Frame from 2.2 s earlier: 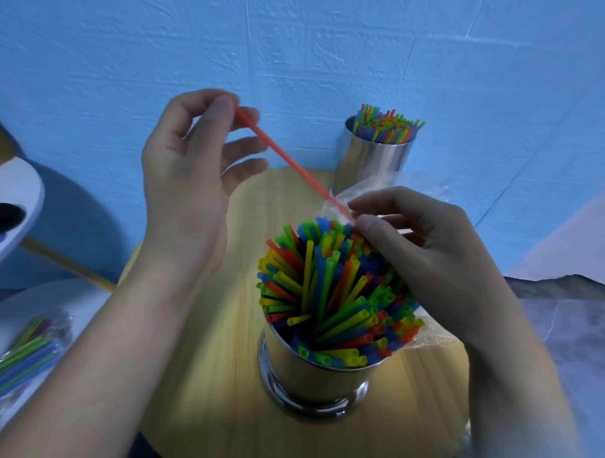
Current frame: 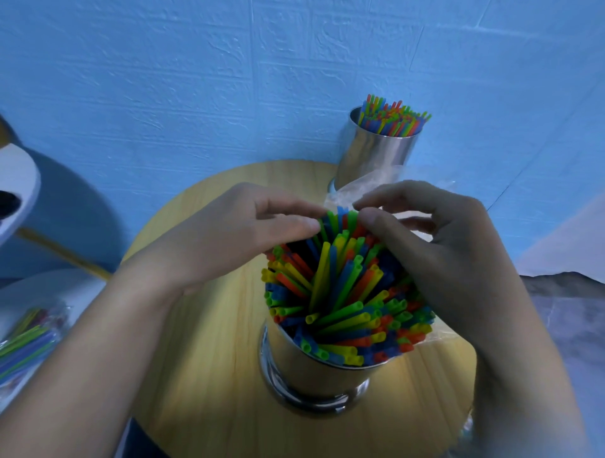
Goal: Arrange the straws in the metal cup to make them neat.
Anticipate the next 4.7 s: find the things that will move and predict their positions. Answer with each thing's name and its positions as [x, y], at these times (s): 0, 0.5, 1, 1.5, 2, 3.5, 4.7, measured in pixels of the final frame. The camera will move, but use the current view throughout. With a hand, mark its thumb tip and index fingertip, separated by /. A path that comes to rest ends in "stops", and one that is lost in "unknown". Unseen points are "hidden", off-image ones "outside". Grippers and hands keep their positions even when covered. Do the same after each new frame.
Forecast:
pair of blue straws: hidden hidden [336, 220] [294, 164] [320, 176] [416, 186] hidden
left hand: [316, 223]/[340, 219] [328, 214]/[343, 223] [341, 219]/[350, 216] [248, 109]/[256, 114] [237, 126]/[241, 127] [298, 226]/[320, 227] [320, 200]/[321, 203]
right hand: [359, 205]/[350, 209] [375, 213]/[342, 216] [374, 216]/[341, 214] [377, 208]/[355, 205] [387, 192]/[378, 176] [382, 180]/[379, 194] [347, 212]/[349, 212]

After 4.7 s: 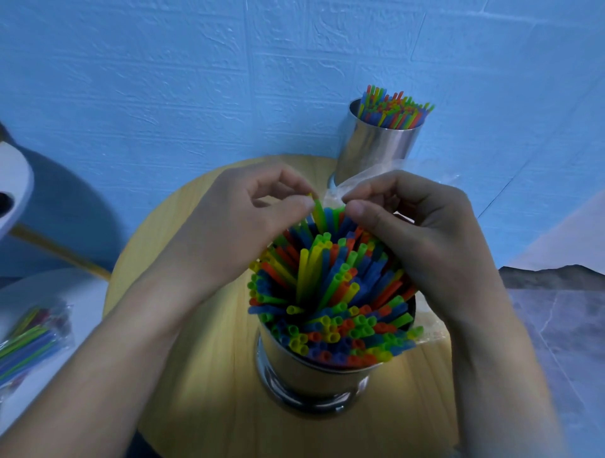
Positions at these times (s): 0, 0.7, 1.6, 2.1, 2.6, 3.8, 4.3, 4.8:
yellow plastic straw: [319, 212] [261, 166] [338, 183] [386, 193] [365, 216] hidden hidden hidden
green plastic straw: hidden hidden hidden hidden hidden [254, 165] [308, 179] hidden
left hand: [318, 198]/[320, 201] [204, 114]/[205, 113] [309, 204]/[304, 195] [319, 223]/[328, 211] [326, 219]/[330, 211] [176, 89]/[191, 100] [202, 141]/[215, 149] unknown
right hand: [347, 210]/[348, 210] [367, 203]/[354, 204] unknown

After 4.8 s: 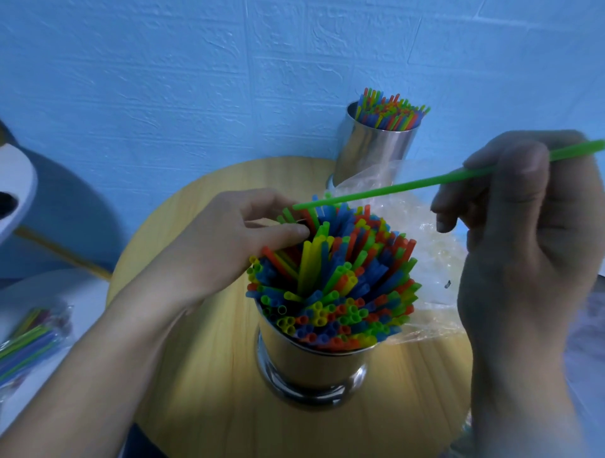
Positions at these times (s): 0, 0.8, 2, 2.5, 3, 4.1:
green plastic straw: hidden hidden [258, 156] [313, 174] [387, 198] hidden

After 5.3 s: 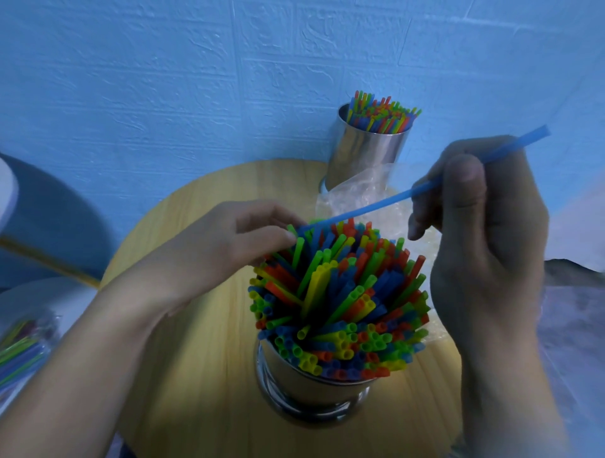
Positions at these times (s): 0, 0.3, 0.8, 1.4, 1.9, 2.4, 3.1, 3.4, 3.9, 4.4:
small bunch of green straws: hidden hidden hidden hidden hidden [322, 213] [293, 192] [253, 166] [261, 181] [322, 203]
green plastic straw: hidden hidden hidden hidden hidden hidden hidden [345, 197] [355, 207] [347, 205]

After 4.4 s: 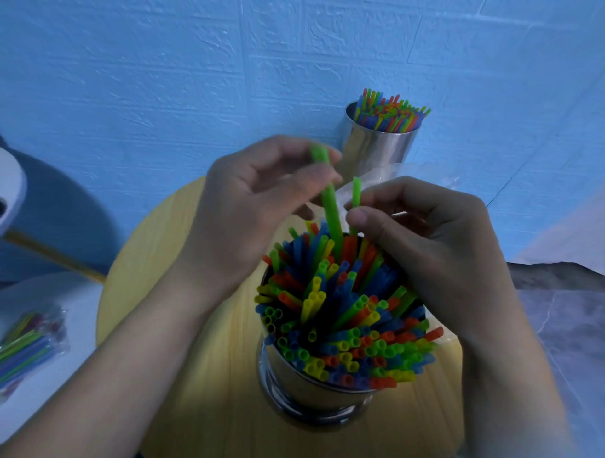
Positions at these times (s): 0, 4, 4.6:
small bunch of green straws: [330, 203] [396, 199] [384, 212]
left hand: [330, 170]/[336, 163] [291, 223]/[304, 223] [311, 213]/[314, 215]
right hand: [351, 214]/[351, 214] [379, 203]/[389, 198] [386, 192]/[406, 131]

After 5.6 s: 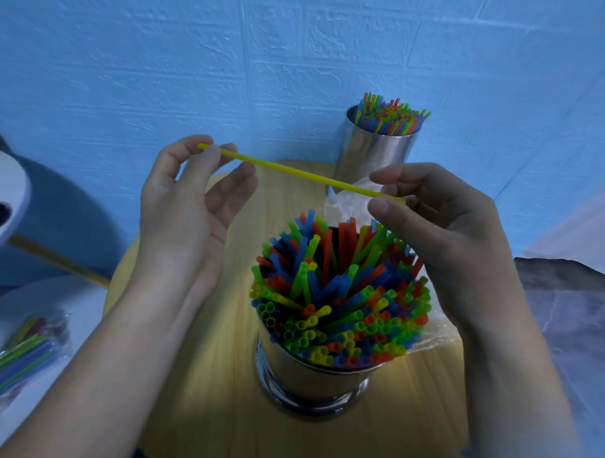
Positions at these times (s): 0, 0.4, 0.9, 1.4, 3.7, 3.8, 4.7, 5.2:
yellow plastic straw: [301, 174] [460, 170] [396, 200] [395, 200] hidden hidden hidden hidden
pair of blue straws: hidden hidden hidden hidden hidden hidden [323, 210] [302, 187]
left hand: [219, 153]/[213, 147] [318, 223]/[319, 211] [317, 224]/[325, 219] [332, 218]/[332, 218] [314, 224]/[320, 226] [317, 223]/[320, 224] [333, 213]/[331, 218] [283, 149]/[293, 135]
right hand: [372, 207]/[375, 186] [487, 146]/[466, 165] [381, 198]/[389, 177] [382, 199]/[421, 127] unknown

